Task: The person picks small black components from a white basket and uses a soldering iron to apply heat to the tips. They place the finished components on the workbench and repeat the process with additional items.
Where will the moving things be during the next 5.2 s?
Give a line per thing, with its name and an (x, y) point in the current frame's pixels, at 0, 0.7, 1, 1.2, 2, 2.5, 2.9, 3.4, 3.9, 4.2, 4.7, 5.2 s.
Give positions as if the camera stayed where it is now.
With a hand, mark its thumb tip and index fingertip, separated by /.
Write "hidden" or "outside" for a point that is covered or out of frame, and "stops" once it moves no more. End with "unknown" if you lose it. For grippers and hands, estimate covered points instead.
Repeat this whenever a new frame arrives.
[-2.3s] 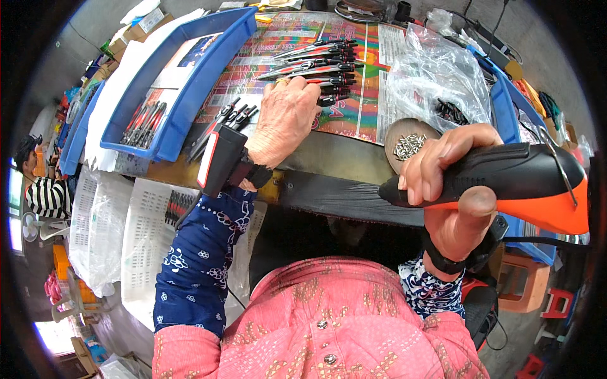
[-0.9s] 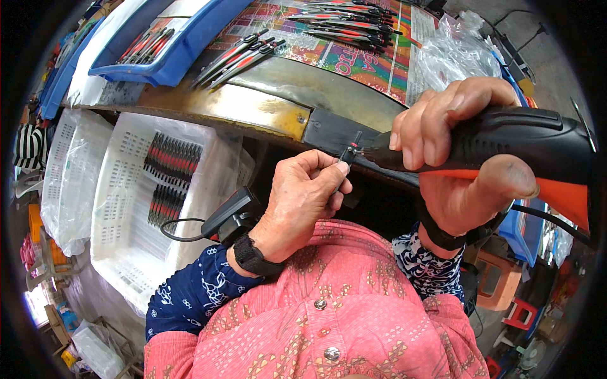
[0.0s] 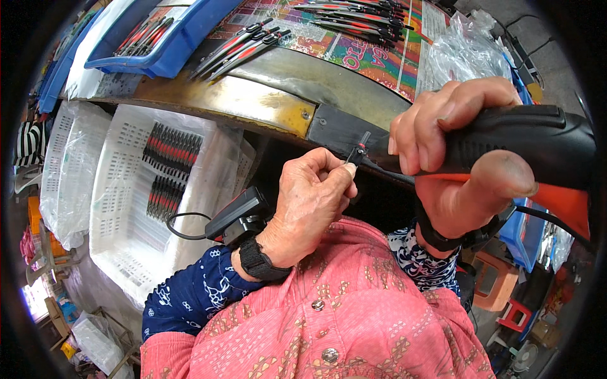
black and orange electric screwdriver: (503, 153) (495, 148) (489, 151) (486, 145) (480, 132) (477, 116) (499, 129) (539, 175) (556, 174) (555, 172) (551, 161) (550, 163)
black and red drawing compass: (350, 167) (350, 167) (347, 166) (347, 167) (348, 167) (352, 169) (354, 171) (304, 120) (231, 46) hidden hidden hidden
left hand: (352, 165)/(349, 178) (354, 167)/(350, 174) (350, 166)/(347, 177) (351, 167)/(348, 176) (352, 169)/(349, 178) (355, 169)/(352, 180) (360, 168)/(355, 180) (310, 123)/(305, 118) (263, 54)/(261, 48) (276, 33)/(278, 27) (366, 17)/(370, 10) (386, 21)/(390, 13)
right hand: (539, 191)/(438, 90) (553, 201)/(443, 74) (559, 250)/(451, 81) (551, 251)/(455, 99) (544, 225)/(437, 91) (527, 196)/(415, 81) (525, 181)/(418, 78) (585, 232)/(498, 100) (559, 191)/(500, 121) (551, 185)/(502, 125) (548, 173)/(507, 124) (547, 170)/(506, 126)

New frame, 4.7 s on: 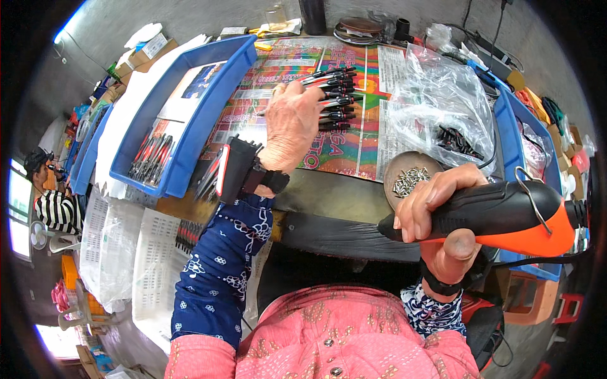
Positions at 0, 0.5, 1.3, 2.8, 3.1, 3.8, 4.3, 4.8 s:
black and orange electric screwdriver: (491, 214) (493, 214) (461, 280) (348, 285) (341, 279) (335, 275) (326, 279) (312, 274)
black and red drawing compass: hidden (317, 97) (308, 245) (326, 254) stops
left hand: (318, 104)/(318, 95) (337, 99)/(337, 90) (313, 247)/(313, 235) (329, 252)/(330, 254) (328, 253)/(329, 258) (332, 251)/(335, 254) (329, 254)/(329, 258) (328, 255)/(329, 260)
right hand: (465, 247)/(438, 188) (468, 241)/(440, 188) (433, 322)/(411, 217) (327, 332)/(339, 215) (318, 329)/(333, 211) (310, 331)/(321, 203) (340, 354)/(312, 209) (306, 347)/(310, 212)

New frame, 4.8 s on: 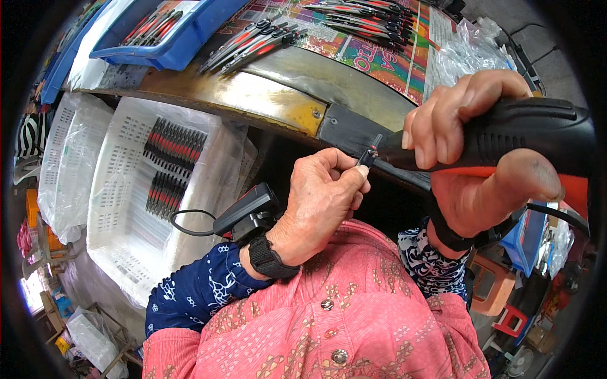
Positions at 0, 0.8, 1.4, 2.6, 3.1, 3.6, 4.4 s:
black and orange electric screwdriver: (501, 142) (503, 123) (545, 168) (530, 176) (487, 163) (462, 161) (430, 128)
black and red drawing compass: (361, 168) (364, 170) (348, 170) hidden hidden hidden hidden
bunch of black and red drawing compasses: (250, 47) (250, 47) (250, 47) (257, 37) (259, 41) (141, 167) (143, 180)
left hand: (364, 169)/(362, 175) (370, 170)/(366, 175) (357, 166)/(352, 160) (276, 46)/(257, 37) (280, 35)/(273, 35) (147, 177)/(141, 164) (150, 183)/(138, 170)
right hand: (567, 217)/(452, 83) (539, 155)/(447, 70) (576, 218)/(487, 96) (545, 206)/(499, 130) (541, 184)/(498, 126) (540, 178)/(498, 117) (488, 102)/(466, 95)

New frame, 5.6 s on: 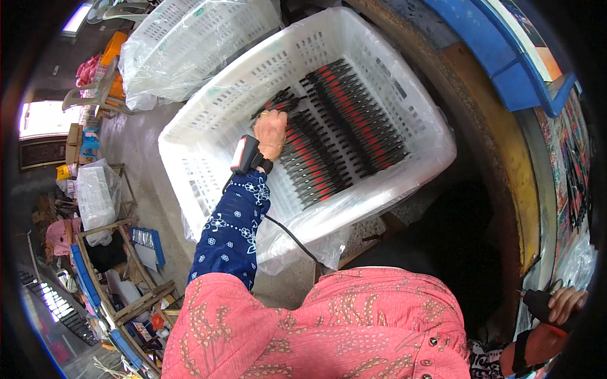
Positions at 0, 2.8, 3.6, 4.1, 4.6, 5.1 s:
left hand: (281, 120)/(282, 120) (283, 117)/(280, 112) (276, 110)/(281, 102) (277, 111)/(278, 107) (275, 113)/(274, 107) (277, 108)/(276, 106)

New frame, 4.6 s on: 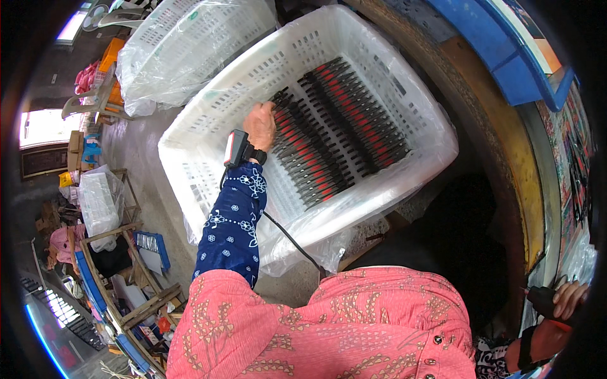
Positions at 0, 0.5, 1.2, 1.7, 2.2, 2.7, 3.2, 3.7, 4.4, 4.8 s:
left hand: (274, 113)/(273, 107) (276, 108)/(275, 106) (280, 110)/(274, 107) (287, 112)/(281, 102) (293, 129)/(277, 110) (275, 118)/(276, 119) (269, 119)/(273, 114) (262, 110)/(262, 107) (266, 106)/(264, 106) (266, 106)/(264, 104)

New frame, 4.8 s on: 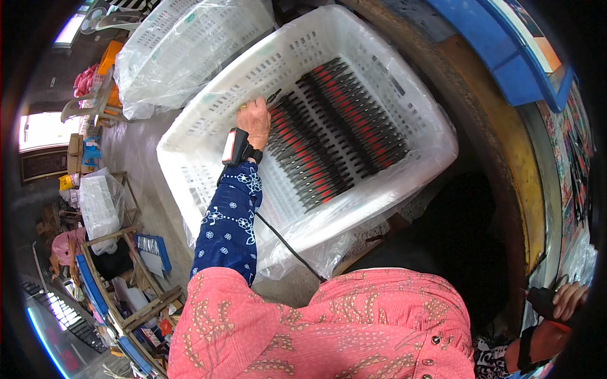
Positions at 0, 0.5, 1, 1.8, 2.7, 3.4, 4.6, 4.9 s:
left hand: (264, 108)/(262, 105) (267, 104)/(266, 102) (266, 105)/(269, 103) (271, 109)/(272, 109) (263, 110)/(265, 108) (263, 110)/(266, 105) (274, 130)/(256, 116) (281, 128)/(263, 110)

